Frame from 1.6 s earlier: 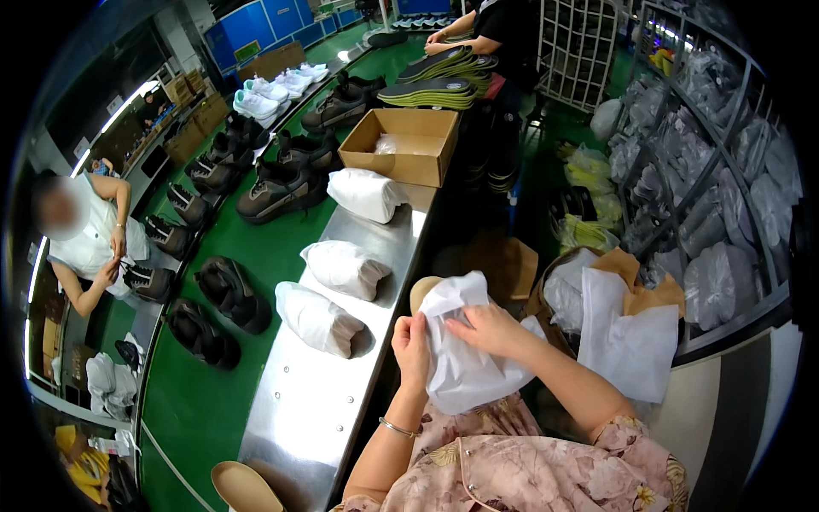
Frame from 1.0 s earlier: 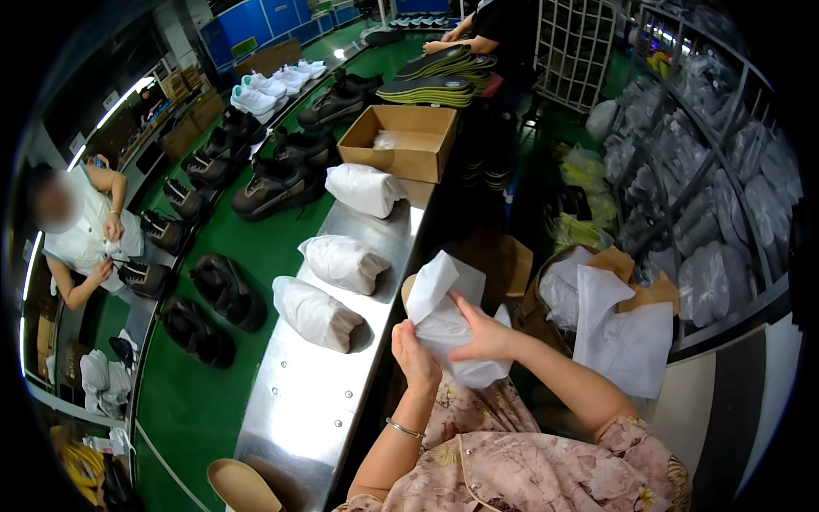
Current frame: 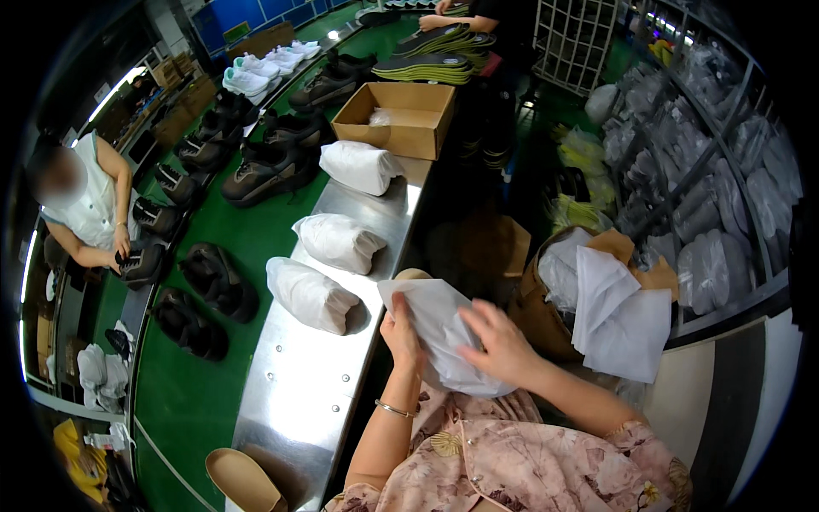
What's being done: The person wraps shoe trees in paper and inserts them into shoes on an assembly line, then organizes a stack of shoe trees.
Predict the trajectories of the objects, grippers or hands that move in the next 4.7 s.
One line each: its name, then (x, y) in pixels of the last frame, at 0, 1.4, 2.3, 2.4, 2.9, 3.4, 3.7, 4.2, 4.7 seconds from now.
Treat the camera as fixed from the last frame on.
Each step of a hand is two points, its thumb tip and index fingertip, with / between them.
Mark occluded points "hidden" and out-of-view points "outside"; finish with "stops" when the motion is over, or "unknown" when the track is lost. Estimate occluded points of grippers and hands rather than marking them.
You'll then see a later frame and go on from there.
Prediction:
shoe tree wrapped in white paper: (438, 333) (452, 326) (464, 290) (463, 269) (449, 310) (447, 300) (419, 273) (412, 262) (400, 259)
left hand: (396, 294)/(412, 293) (401, 296)/(426, 293) (389, 290)/(387, 292) (427, 306)/(421, 297) (410, 297)/(443, 287) (412, 289)/(445, 279) (395, 265)/(424, 256) (375, 264)/(418, 244) (358, 273)/(416, 244)
right hand: (463, 352)/(465, 309) (442, 350)/(456, 285) (470, 329)/(487, 258) (460, 312)/(490, 244) (474, 276)/(457, 280) (464, 261)/(462, 259) (459, 328)/(452, 267) (457, 300)/(474, 281) (450, 289)/(456, 289)

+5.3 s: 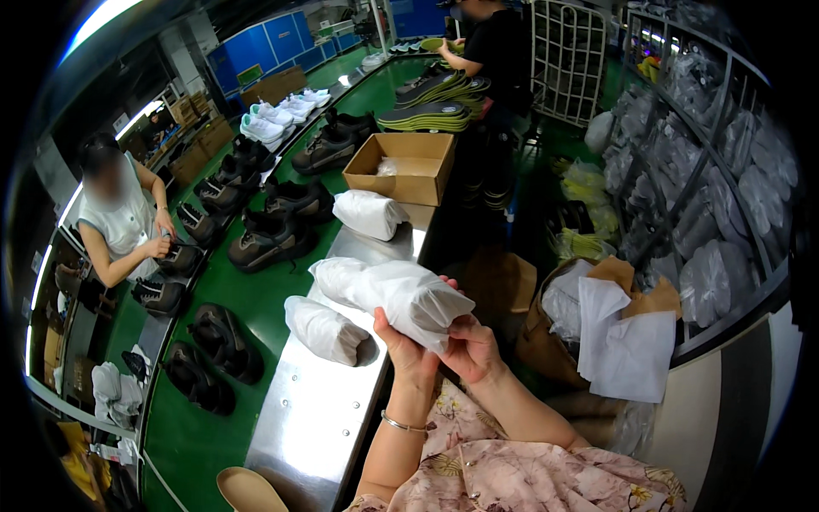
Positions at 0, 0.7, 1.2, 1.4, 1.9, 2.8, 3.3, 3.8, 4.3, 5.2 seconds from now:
shoe tree wrapped in white paper: (409, 301) (371, 299) (355, 290) (343, 278) (313, 281) (286, 195) (281, 211) (283, 212) (283, 214) (274, 208)
brown and black shoe: (298, 200) (298, 200) (298, 200) (298, 200) (298, 200) (287, 206) (290, 216) (296, 218) (297, 220) (283, 230)
left hand: (371, 308)/(427, 277) (374, 318)/(398, 282) (380, 301)/(378, 285) (327, 301)/(301, 296) (265, 263)/(281, 260) (269, 207)/(267, 213) (267, 211)/(270, 210) (270, 208)/(271, 207) (267, 212)/(271, 212) (266, 269)/(253, 268)
right hand: (452, 326)/(440, 290) (451, 340)/(435, 322) (395, 330)/(426, 285) (385, 310)/(409, 269) (336, 303)/(352, 259) (305, 201)/(295, 184) (299, 218)/(295, 202) (297, 215)/(294, 206) (293, 222)/(289, 208) (372, 323)/(359, 286)

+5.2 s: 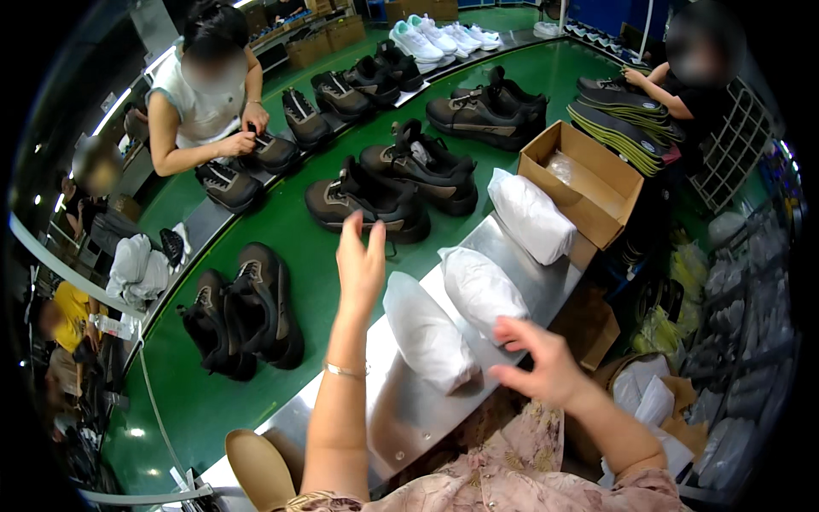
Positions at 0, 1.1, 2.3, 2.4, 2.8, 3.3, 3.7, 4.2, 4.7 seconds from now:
shoe tree wrapped in white paper: (429, 335) (393, 304) (359, 201) (353, 203) (362, 201) (345, 202) (330, 211) (330, 211) hidden
shoe tree wrapped in white paper: (485, 294) (485, 294) (485, 294) (485, 294) (485, 294) (485, 294) (485, 294) (471, 281) (501, 293)
brown and black shoe: (367, 205) (367, 205) (359, 222) (357, 223) (360, 224) (361, 231) (344, 228) stops
left hand: (380, 226)/(361, 214) (363, 271)/(366, 263) (342, 185)/(341, 189) (342, 184)/(341, 188) (348, 182)/(348, 186) (335, 187)/(332, 194) (329, 192)/(310, 190) (451, 304)/(436, 294) (215, 467)/(199, 452)
right hand: (496, 372)/(501, 320) (406, 336)/(438, 289) (377, 215)/(369, 181) (375, 219)/(366, 189) (374, 215)/(375, 191) (358, 214)/(355, 198) (538, 212)/(536, 181) (481, 316)/(512, 287) (522, 317)/(533, 294)

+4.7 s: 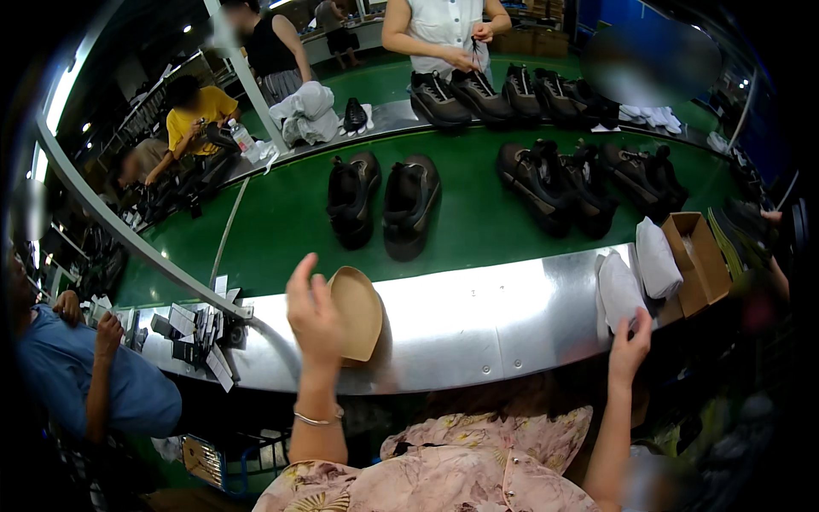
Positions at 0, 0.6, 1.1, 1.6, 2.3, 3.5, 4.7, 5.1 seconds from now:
stack of cardboard shoe trees: (356, 315) (465, 316) (444, 320) (454, 322) stops
brown cardboard shoe tree: hidden hidden (514, 323) (577, 392) (579, 408) (605, 431) (615, 364) (611, 368)
white tissue paper sheet: hidden hidden hidden (658, 496) (627, 498) outside (648, 431) (642, 419)
left hand: (322, 279)/(313, 258) (486, 341)/(469, 301) (440, 302)/(431, 278) (560, 358)/(560, 352) (587, 376)/(585, 387) (612, 411)/(607, 418) (597, 379)/(606, 371) (596, 371)/(606, 364)
right hand: (624, 321)/(638, 310) (494, 304)/(480, 308) (547, 307)/(533, 309) (616, 379)/(608, 373) outside (622, 493)/(630, 492) (626, 382)/(635, 366) (619, 365)/(632, 339)

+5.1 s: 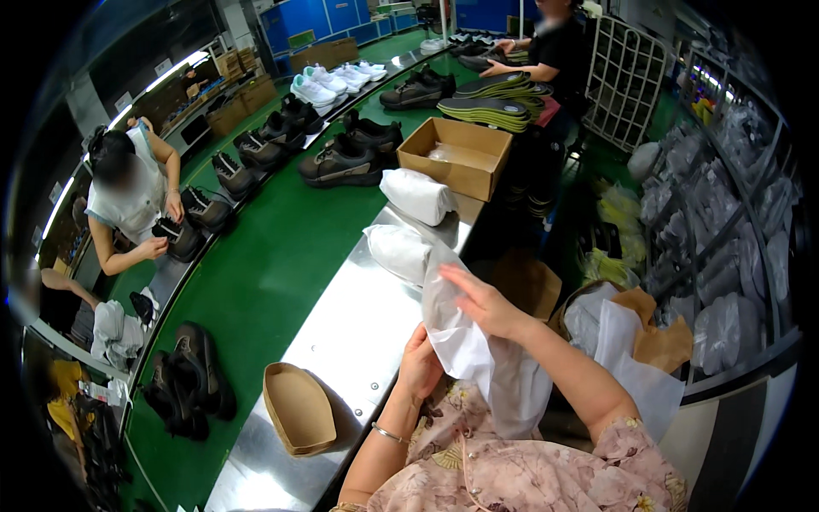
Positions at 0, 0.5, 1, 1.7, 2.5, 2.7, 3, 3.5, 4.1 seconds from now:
brown cardboard shoe tree: (450, 314) (437, 316) (479, 273) (422, 305) (417, 312) (399, 298) (398, 292) stops
white tissue paper sheet: (484, 348) (437, 378) (458, 334) (436, 340) (417, 347) (401, 335) (377, 306) (365, 320) (379, 310)
left hand: (441, 329)/(446, 314) (425, 349)/(433, 327) (372, 331)/(375, 317) (399, 317)/(409, 301) (399, 339)/(428, 305) (395, 312)/(412, 293) (385, 304)/(406, 284) (368, 309)/(400, 280) (367, 309)/(402, 280)
right hand: (454, 306)/(443, 278) (427, 330)/(435, 274) (466, 272)/(488, 208) (450, 299)/(445, 280) (458, 295)/(443, 281) (469, 308)/(451, 276) (448, 334)/(460, 284) (462, 318)/(451, 307) (449, 330)/(433, 297)

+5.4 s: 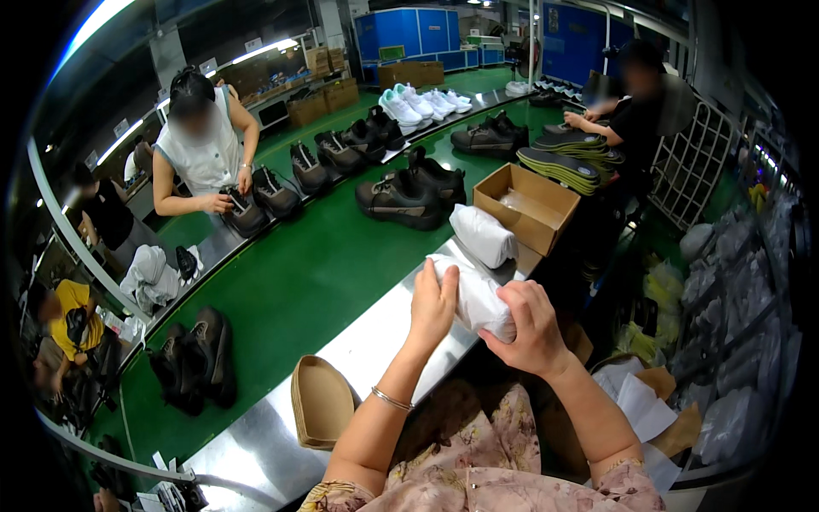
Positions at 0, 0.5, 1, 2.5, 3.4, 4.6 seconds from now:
shoe tree wrapped in white paper: (460, 284) (460, 284) (460, 284) (460, 284) (460, 284) (514, 193)
brown cardboard shoe tree: (476, 297) (445, 243) (462, 184) (381, 237) hidden hidden
white tissue paper sheet: (476, 297) (445, 243) (462, 184) (381, 237) hidden hidden
brown and black shoe: (399, 202) (399, 202) (399, 202) (370, 233) (373, 213) (373, 213)
left hand: (454, 271)/(439, 265) (413, 204)/(425, 211) (404, 185)/(383, 182) (371, 214)/(365, 220) (372, 208)/(365, 208) (452, 181)/(442, 186)
right hand: (491, 327)/(507, 290) (453, 249)/(475, 236) (473, 195)/(488, 171) (382, 248)/(390, 232) (481, 311)/(511, 272) (522, 209)/(531, 199)

